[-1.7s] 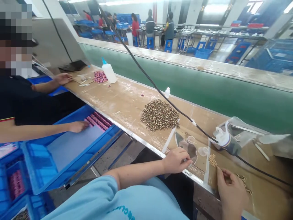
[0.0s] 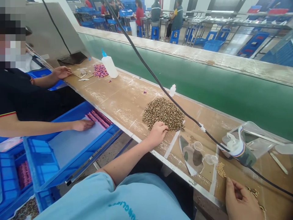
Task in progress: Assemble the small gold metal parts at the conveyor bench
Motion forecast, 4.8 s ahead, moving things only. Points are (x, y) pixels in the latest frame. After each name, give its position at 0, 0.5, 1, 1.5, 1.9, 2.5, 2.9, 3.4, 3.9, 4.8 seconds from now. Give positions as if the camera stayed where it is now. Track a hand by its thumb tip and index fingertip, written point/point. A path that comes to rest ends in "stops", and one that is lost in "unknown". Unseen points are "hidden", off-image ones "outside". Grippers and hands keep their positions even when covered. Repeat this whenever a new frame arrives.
thin applicator pick: (226, 177) (226, 177) (228, 178) (229, 180) (229, 181) (227, 178) (203, 173) (200, 168) (202, 172) hidden
small gold metal part: hidden hidden (184, 147) (202, 167) (200, 170) (200, 171) (201, 171) (199, 163) (198, 163) (197, 166)
left hand: (165, 130)/(168, 130) (166, 128)/(167, 130) (185, 148)/(183, 147) (204, 168)/(198, 165) (203, 169)/(197, 167) (204, 173)/(200, 170) (205, 175)/(201, 173) (201, 161)/(198, 163) (199, 162)/(197, 162) (197, 164)/(196, 165)
right hand: (228, 179)/(228, 183) (230, 179)/(227, 182) (233, 181)/(229, 183) (233, 182)/(230, 184) (234, 184)/(230, 185) (230, 181)/(226, 182) (206, 174)/(203, 176) (203, 171)/(201, 172) (206, 174)/(205, 174) (173, 210)/(170, 208)

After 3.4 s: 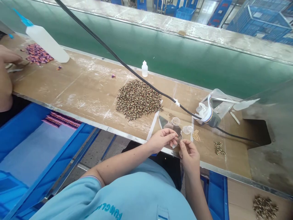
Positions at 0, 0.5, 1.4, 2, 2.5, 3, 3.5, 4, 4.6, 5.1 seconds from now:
thin applicator pick: (179, 140) (181, 143) hidden hidden hidden hidden (187, 147) (197, 144) (199, 147) (197, 145)
small gold metal part: (177, 136) (176, 137) (175, 139) (175, 139) (176, 141) (178, 143) stops
left hand: (178, 134)/(176, 136) (176, 135)/(175, 136) (175, 138)/(175, 139) (176, 139)/(175, 140) (177, 140)/(176, 140) (180, 143)/(177, 141) (181, 145)/(178, 145) stops
right hand: (181, 142)/(181, 143) (184, 144)/(184, 143) (163, 179)/(160, 179) (163, 178)/(160, 182) (165, 176)/(161, 178) (170, 174)/(168, 173) (192, 150)/(195, 151) (200, 148)/(200, 148) (203, 150)/(200, 152) (200, 147)/(198, 149)

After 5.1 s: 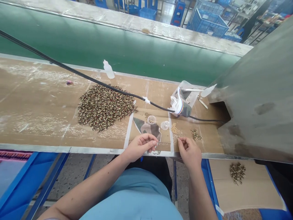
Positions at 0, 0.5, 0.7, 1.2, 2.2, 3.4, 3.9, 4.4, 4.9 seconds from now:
thin applicator pick: (177, 137) (173, 138) (161, 141) hidden hidden (164, 135) (168, 127) (166, 125) (166, 125)
left hand: (158, 142)/(156, 143) (158, 143)/(157, 143) (158, 142)/(158, 142) (158, 142)/(157, 143) (156, 143)/(158, 143) (154, 139)/(154, 138) stops
right hand: (179, 139)/(179, 141) (176, 139)/(175, 141) (164, 142)/(163, 142) (160, 143)/(157, 142) (159, 143)/(158, 144) (166, 136)/(165, 137) (170, 125)/(171, 128) (168, 123)/(171, 126) (169, 123)/(171, 126)

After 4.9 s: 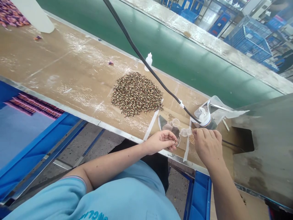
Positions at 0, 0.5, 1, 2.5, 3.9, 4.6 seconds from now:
thin applicator pick: (190, 133) (189, 132) (181, 141) (176, 142) hidden hidden
small gold metal part: (176, 143) (176, 143) (176, 141) (175, 143) (178, 147) (202, 148)
right hand: (195, 132)/(194, 135) (194, 132)/(193, 135) (185, 142)/(184, 145) (179, 143)/(177, 145) (180, 148)/(178, 148) (204, 149)/(201, 152)

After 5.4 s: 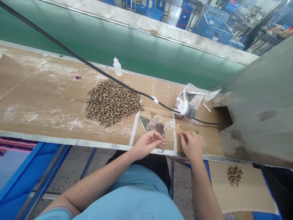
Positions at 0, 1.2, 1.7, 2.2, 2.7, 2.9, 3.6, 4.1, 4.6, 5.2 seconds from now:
left hand: (164, 142)/(161, 141) (162, 138)/(161, 139) (163, 140)/(162, 140) (163, 139)/(162, 140) (161, 140)/(162, 139) (160, 140)/(163, 139) (161, 140)/(163, 138) (160, 139)/(163, 139) (157, 138)/(160, 137) (126, 118)/(128, 119)
right hand: (182, 134)/(181, 135) (163, 140)/(161, 138) (164, 140)/(163, 140) (164, 141)/(162, 139) (163, 140)/(161, 140) (163, 139)/(161, 140) (162, 140)/(161, 139) (164, 139)/(162, 140) (164, 138)/(164, 139) (165, 138)/(165, 137)

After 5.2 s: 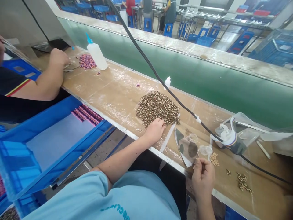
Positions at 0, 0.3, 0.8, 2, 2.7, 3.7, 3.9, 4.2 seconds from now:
thin applicator pick: hidden hidden hidden (207, 149) (201, 154) (191, 155) stops
small gold metal part: hidden hidden (173, 132) (189, 153) (188, 153) stops
left hand: (163, 126)/(164, 127) (163, 127)/(164, 127) (174, 134)/(173, 136) (192, 153)/(188, 152) (191, 153)/(186, 151) stops
right hand: (197, 161)/(196, 161) (198, 160)/(197, 161) (203, 160)/(200, 162) (212, 151)/(211, 154) (206, 157)/(203, 158) (193, 157)/(191, 159) stops

